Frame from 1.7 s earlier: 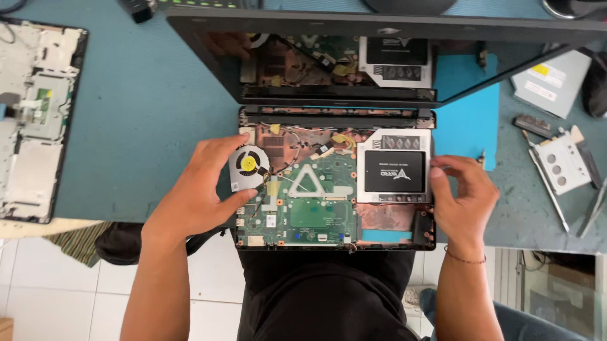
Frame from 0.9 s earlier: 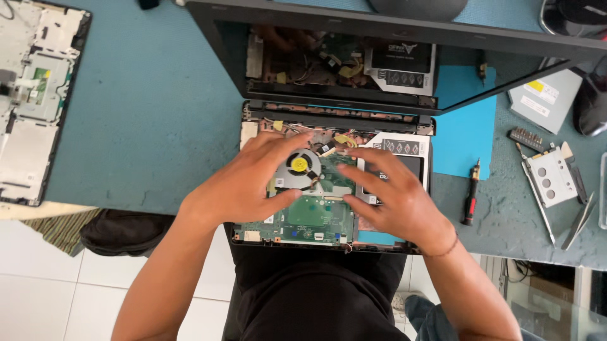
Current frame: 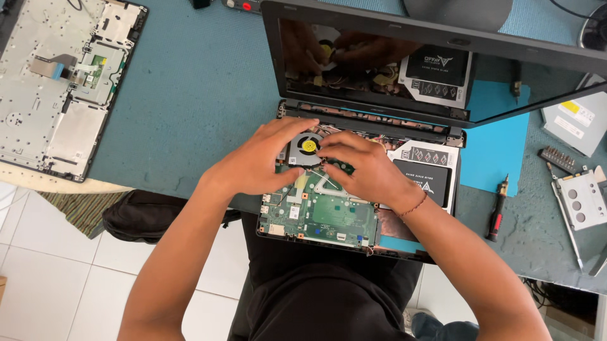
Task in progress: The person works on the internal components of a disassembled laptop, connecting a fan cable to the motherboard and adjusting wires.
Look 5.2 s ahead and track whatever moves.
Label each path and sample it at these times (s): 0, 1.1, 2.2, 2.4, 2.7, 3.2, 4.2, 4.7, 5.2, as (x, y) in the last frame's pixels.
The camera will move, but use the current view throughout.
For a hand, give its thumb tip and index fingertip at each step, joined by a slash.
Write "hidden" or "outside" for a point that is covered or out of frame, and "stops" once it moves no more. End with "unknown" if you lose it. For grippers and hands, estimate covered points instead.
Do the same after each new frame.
left hand: (303, 172)/(318, 121) (288, 168)/(298, 142) (300, 181)/(294, 179) (304, 183)/(295, 180) (282, 165)/(283, 161) (284, 161)/(287, 157) (307, 177)/(312, 164) (312, 178)/(313, 165) (312, 178)/(315, 167)
right hand: (326, 164)/(317, 155) (322, 162)/(318, 155) (323, 160)/(317, 155) (321, 158)/(315, 154) (321, 160)/(317, 156) (321, 158)/(314, 153) (323, 153)/(327, 157) (322, 156)/(325, 159) (324, 168)/(326, 167)

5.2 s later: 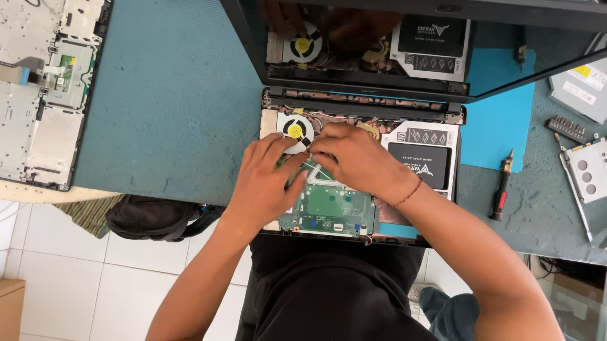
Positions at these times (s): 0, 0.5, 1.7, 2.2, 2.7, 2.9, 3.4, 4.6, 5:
thin black wire: hidden hidden (277, 182) (276, 167) (271, 168) (272, 169) (278, 170) (291, 160) (287, 163)
left hand: (303, 170)/(305, 158) (297, 165)/(297, 153) (263, 192)/(268, 179) (271, 180)/(269, 168) (270, 174)/(271, 168) (271, 176)/(269, 172) (280, 177)/(279, 179) (292, 173)/(284, 168) (289, 171)/(285, 168)
right hand: (315, 158)/(316, 157) (316, 149)/(316, 149) (296, 173)/(298, 177) (288, 164)/(291, 170) (290, 159)/(288, 165) (294, 159)/(287, 166) (295, 158)/(290, 168) (310, 165)/(311, 164) (298, 177)/(294, 170)

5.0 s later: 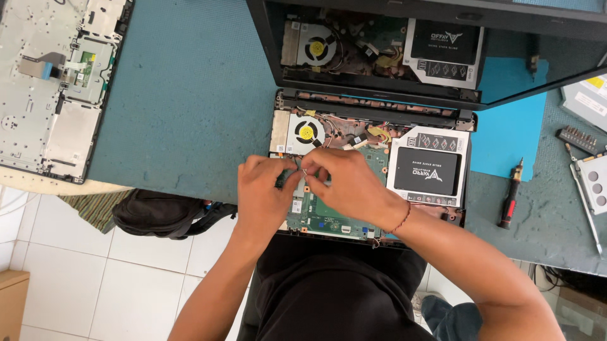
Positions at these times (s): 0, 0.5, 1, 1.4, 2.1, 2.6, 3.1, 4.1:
thin black wire: (299, 164) (300, 166) (289, 183) (293, 170) (290, 168) (293, 167) (299, 170) (299, 181)
left hand: (300, 172)/(297, 169) (300, 173)/(298, 169) (286, 197)/(282, 186) (289, 185)/(287, 183) (285, 179)/(286, 176) (289, 178)/(290, 171) (298, 179)/(296, 172) (288, 185)/(294, 179)
right hand: (309, 179)/(306, 172) (309, 176)/(304, 169) (299, 174)/(290, 178) (301, 166)/(288, 153) (305, 171)/(295, 175) (311, 167)/(308, 172) (313, 166)/(308, 170) (299, 178)/(296, 178)

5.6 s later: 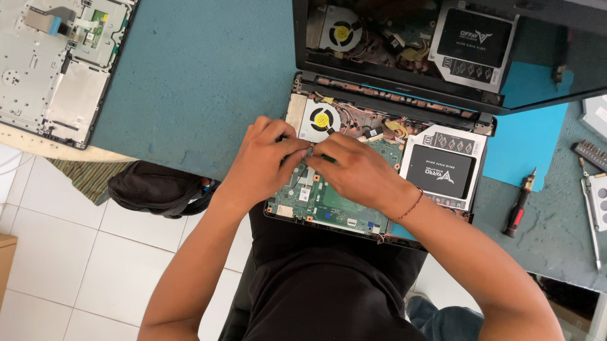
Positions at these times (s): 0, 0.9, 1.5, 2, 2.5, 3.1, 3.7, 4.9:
thin black wire: (302, 170) (310, 161) (306, 162) (309, 162) (309, 159) (311, 159) (310, 164) (311, 168)
left hand: (302, 152)/(306, 151) (309, 170)/(310, 163) (304, 169)/(305, 165) (310, 167)/(312, 166) (310, 163)/(310, 166) (312, 169)/(312, 166) (320, 178)/(310, 172) (311, 182)/(302, 164)
right hand: (319, 161)/(312, 163) (316, 157)/(316, 160) (315, 157)/(314, 158) (316, 157)/(316, 158) (315, 158)/(314, 157) (320, 157)/(311, 153) (318, 164)/(318, 165) (314, 159)/(324, 165)

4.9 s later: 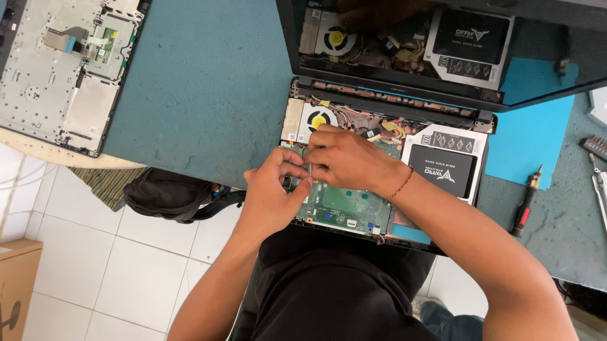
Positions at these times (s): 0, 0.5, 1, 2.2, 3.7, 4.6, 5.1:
thin black wire: (309, 170) (308, 171) (308, 166) (304, 159) hidden hidden hidden
thin white wire: hidden hidden hidden (337, 139) (334, 157) (336, 157) (331, 154)
left hand: (308, 184)/(300, 167) (308, 181)/(299, 170) (305, 176)/(295, 171) (292, 163)/(291, 165) (327, 156)/(329, 155) (329, 155)/(330, 156) (323, 145)/(322, 152)
right hand: (311, 162)/(322, 168) (318, 161)/(321, 168) (313, 172)/(315, 171) (358, 125)/(347, 123) (346, 165)/(338, 162) (346, 161)/(338, 157) (338, 156)/(336, 161)

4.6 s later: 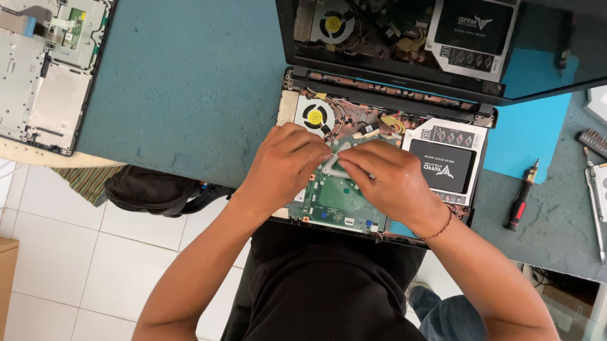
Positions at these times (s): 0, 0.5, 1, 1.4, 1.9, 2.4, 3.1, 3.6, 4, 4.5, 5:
thin white wire: (334, 154) (328, 151) (325, 140) (331, 152) (320, 159) (331, 135) (328, 136) (325, 137) (328, 137) (317, 144) (320, 155)
left hand: (326, 151)/(327, 153) (320, 142)/(319, 149) (312, 140)/(310, 142) (318, 143)/(315, 146) (314, 144)/(313, 155) (313, 139)/(314, 155) (306, 142)/(315, 153) (304, 146)/(309, 149) (306, 146)/(314, 150) (301, 148)/(310, 153) (299, 150)/(308, 152)
right hand: (344, 158)/(335, 155) (336, 153)/(333, 158) (338, 137)/(335, 144) (345, 159)/(346, 167) (333, 175)/(336, 167) (382, 119)/(376, 115) (354, 94)/(361, 111) (356, 95)/(363, 113) (351, 103)/(359, 120) (323, 159)/(318, 155) (329, 159)/(325, 161)

